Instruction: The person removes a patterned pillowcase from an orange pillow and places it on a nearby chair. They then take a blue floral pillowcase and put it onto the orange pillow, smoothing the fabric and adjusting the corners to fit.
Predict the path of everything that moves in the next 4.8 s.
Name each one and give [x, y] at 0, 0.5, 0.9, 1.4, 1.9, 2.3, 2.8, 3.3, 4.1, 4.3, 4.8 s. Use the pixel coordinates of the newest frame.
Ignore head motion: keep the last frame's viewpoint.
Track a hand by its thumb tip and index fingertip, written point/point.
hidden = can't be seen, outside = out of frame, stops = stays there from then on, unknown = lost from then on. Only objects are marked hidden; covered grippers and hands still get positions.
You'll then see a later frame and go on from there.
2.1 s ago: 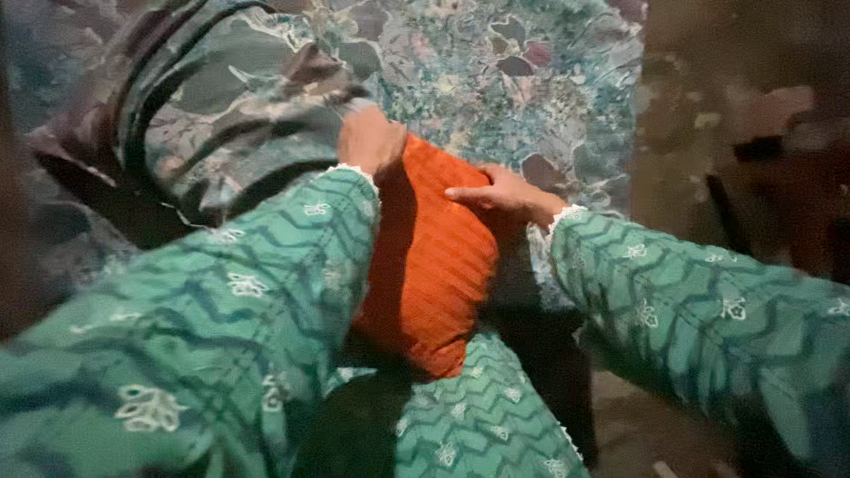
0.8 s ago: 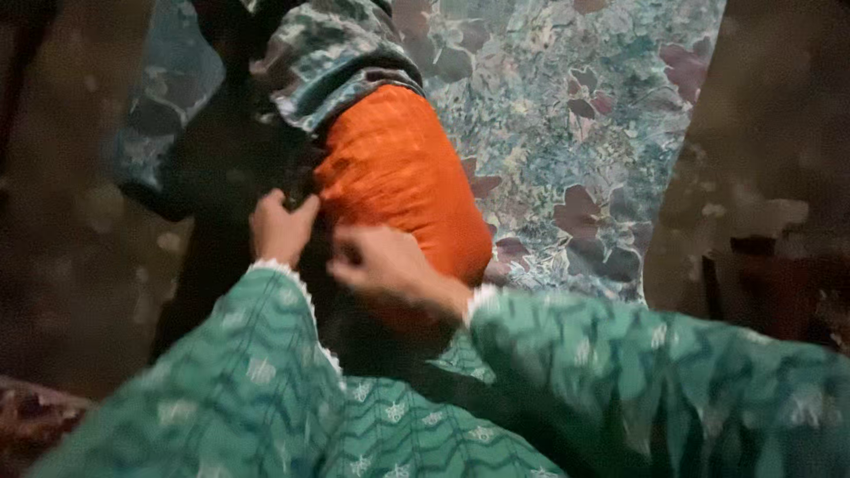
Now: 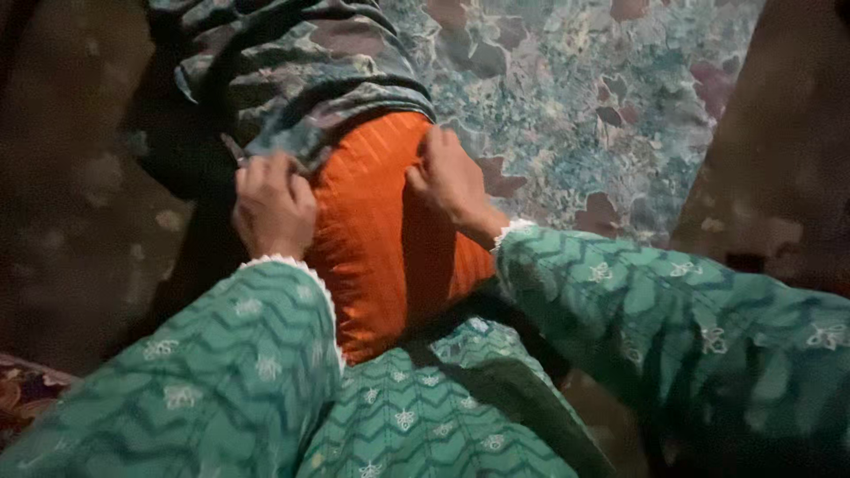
orange pillow: [385, 212] [405, 267] [406, 294] [422, 259] [421, 241] [414, 222] [392, 204] [406, 94] [404, 179] [419, 183] [402, 183]
blue floral pillowcase: [292, 73] [307, 110] [283, 134] [304, 114] [281, 93] [272, 84] [278, 65] outside [374, 43] [379, 45] [367, 60]
left hand: [293, 178]/[289, 169] [372, 209]/[350, 200] [385, 221]/[382, 199] [383, 206]/[374, 197] [398, 135]/[377, 127] [395, 127]/[392, 126] [413, 88]/[416, 92] [344, 45]/[352, 50] [346, 135]/[353, 136] [385, 156]/[358, 139] [385, 153]/[396, 161]
right hand: [415, 161]/[429, 146] [411, 140]/[413, 122] [414, 211]/[413, 195] [437, 154]/[453, 154] [437, 158]/[429, 168] [429, 186]/[428, 196] [418, 165]/[409, 168] [423, 72]/[434, 49] [398, 75]/[394, 84] [413, 57]/[415, 75] [440, 112]/[444, 121]

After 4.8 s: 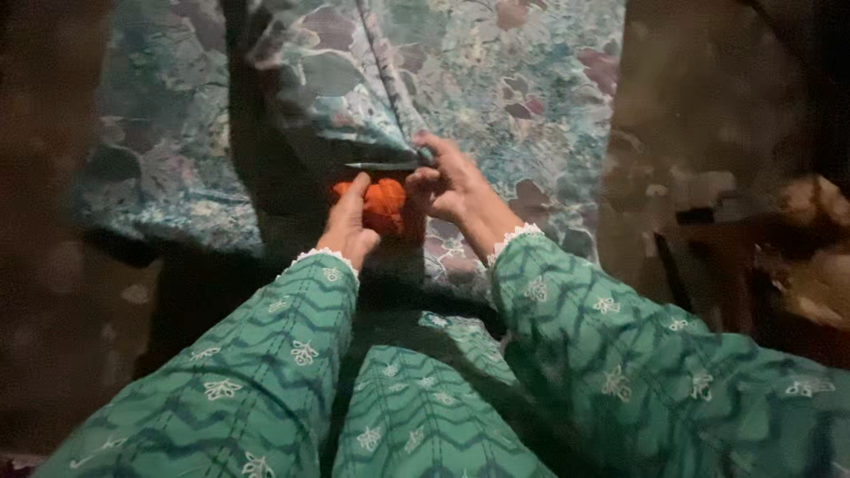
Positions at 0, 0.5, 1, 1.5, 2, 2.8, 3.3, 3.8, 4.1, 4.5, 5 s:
orange pillow: [385, 206] [342, 170] [409, 246] [432, 248] [457, 217] [463, 163] [469, 155] hidden hidden hidden hidden
blue floral pillowcase: [339, 86] [431, 99] [440, 127] [462, 128] [490, 116] [482, 68] [493, 61] [504, 85] [481, 103] [452, 124] [423, 109]
left hand: [365, 177]/[376, 181] [421, 192]/[381, 144] [388, 153]/[379, 134] [405, 182]/[410, 184] [437, 158]/[432, 165] [425, 70]/[406, 75] [432, 75]/[423, 75] [440, 145]/[432, 171] [384, 226]/[378, 245] [359, 240]/[341, 247] [351, 190]/[313, 177]
right hand: [417, 135]/[422, 143] [474, 220]/[478, 240] [491, 252]/[479, 262] [435, 256]/[437, 237] [485, 209]/[476, 206] [517, 174]/[501, 164] [519, 173]/[502, 165] [497, 219]/[491, 220] [488, 203]/[477, 188] [502, 220]/[484, 219] [480, 230]/[468, 245]

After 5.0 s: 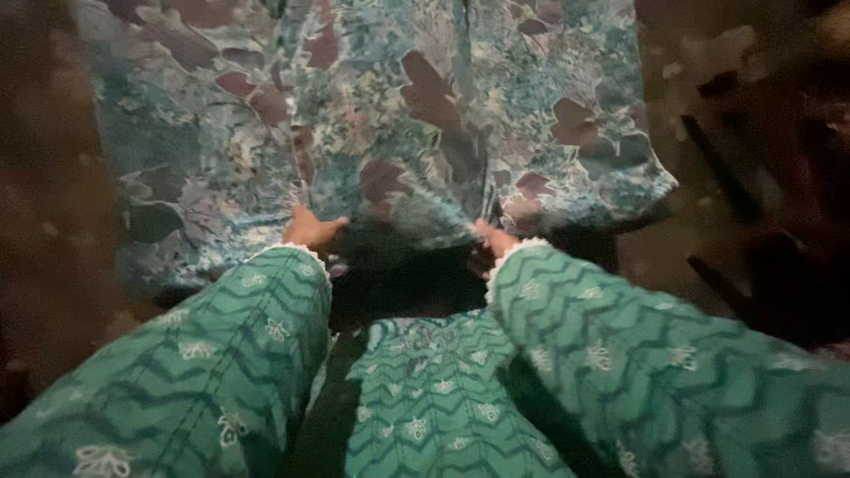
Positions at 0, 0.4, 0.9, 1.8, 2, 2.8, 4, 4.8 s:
orange pillow: hidden hidden hidden [552, 200] [577, 164] [524, 109] hidden hidden
blue floral pillowcase: [388, 119] [400, 123] [399, 122] [431, 103] [438, 98] [341, 185] [267, 164] [348, 143]
left hand: [344, 223]/[307, 220] [353, 241]/[342, 246] [358, 239]/[344, 253] [320, 67]/[323, 97] [346, 120]/[337, 67] [331, 245]/[332, 250] [436, 111]/[422, 99] [535, 123]/[529, 118]
right hand: [482, 219]/[476, 236] [465, 209]/[465, 239] [416, 200]/[389, 227] [488, 181]/[463, 187] [491, 171]/[470, 179] [498, 201]/[490, 205] [478, 122]/[456, 136] [492, 171]/[471, 173]

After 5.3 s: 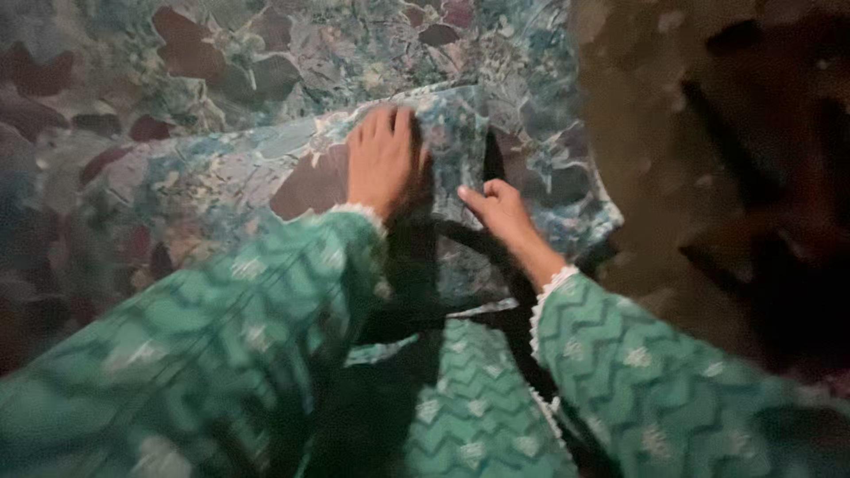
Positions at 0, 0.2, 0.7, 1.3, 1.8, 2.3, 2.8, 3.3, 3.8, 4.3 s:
blue floral pillowcase: [272, 199] [255, 219] [235, 221] [252, 183] [254, 178] [247, 175] [280, 214] [210, 112] stops
left hand: [427, 151]/[410, 114] [411, 201]/[394, 151] [381, 201]/[358, 152] [299, 183]/[253, 149] [153, 245]/[185, 283] [163, 273]/[186, 290] [202, 327]/[210, 337] [213, 180]/[159, 154] [259, 133]/[216, 95] [214, 74]/[185, 73]
right hand: [469, 186]/[483, 200] [483, 186]/[490, 197] [492, 217]/[499, 203] [514, 216]/[518, 199] [466, 196]/[472, 225] [461, 253]/[453, 207] [502, 240]/[506, 238] [287, 153]/[308, 99] [358, 129]/[391, 76] [287, 88]/[327, 97]

